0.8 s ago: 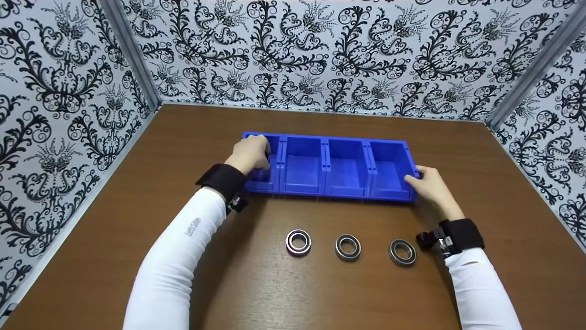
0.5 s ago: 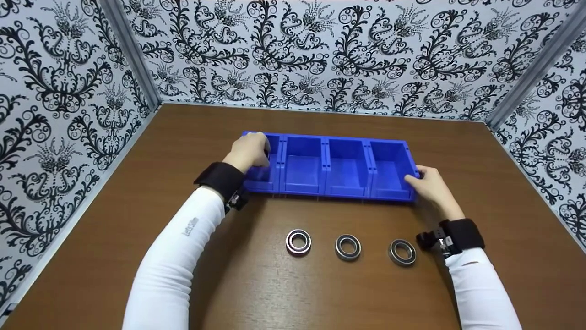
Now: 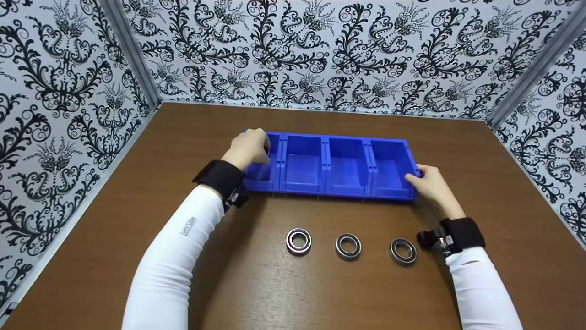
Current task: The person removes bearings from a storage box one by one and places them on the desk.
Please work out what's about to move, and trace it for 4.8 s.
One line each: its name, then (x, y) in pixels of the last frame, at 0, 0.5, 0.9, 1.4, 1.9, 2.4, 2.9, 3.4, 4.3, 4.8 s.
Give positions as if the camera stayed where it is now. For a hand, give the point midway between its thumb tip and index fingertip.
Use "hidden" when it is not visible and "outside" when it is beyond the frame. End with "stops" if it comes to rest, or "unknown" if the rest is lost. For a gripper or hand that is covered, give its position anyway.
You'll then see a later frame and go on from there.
metal ball bearing: (264, 150) (263, 148) (263, 147) (264, 146) (262, 148) (261, 152) (259, 155) (257, 163) (253, 176) (252, 183)
left hand: (268, 158) (267, 156) (267, 155) (267, 154) (267, 156) (265, 160) (264, 163) (263, 170) (259, 182) (259, 190)

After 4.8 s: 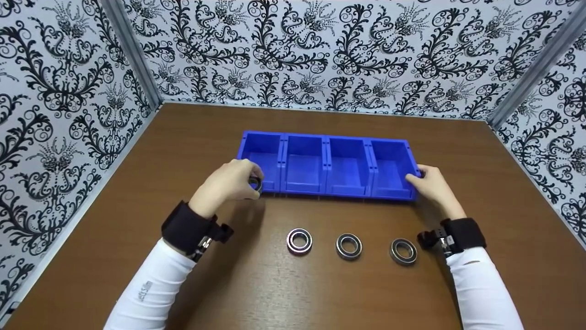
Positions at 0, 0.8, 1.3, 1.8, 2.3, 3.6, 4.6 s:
metal ball bearing: (253, 183) (253, 196) (254, 206) (254, 215) (254, 224) (252, 234) (252, 235)
left hand: (260, 190) (261, 203) (260, 214) (260, 221) (259, 230) (256, 244) (257, 245)

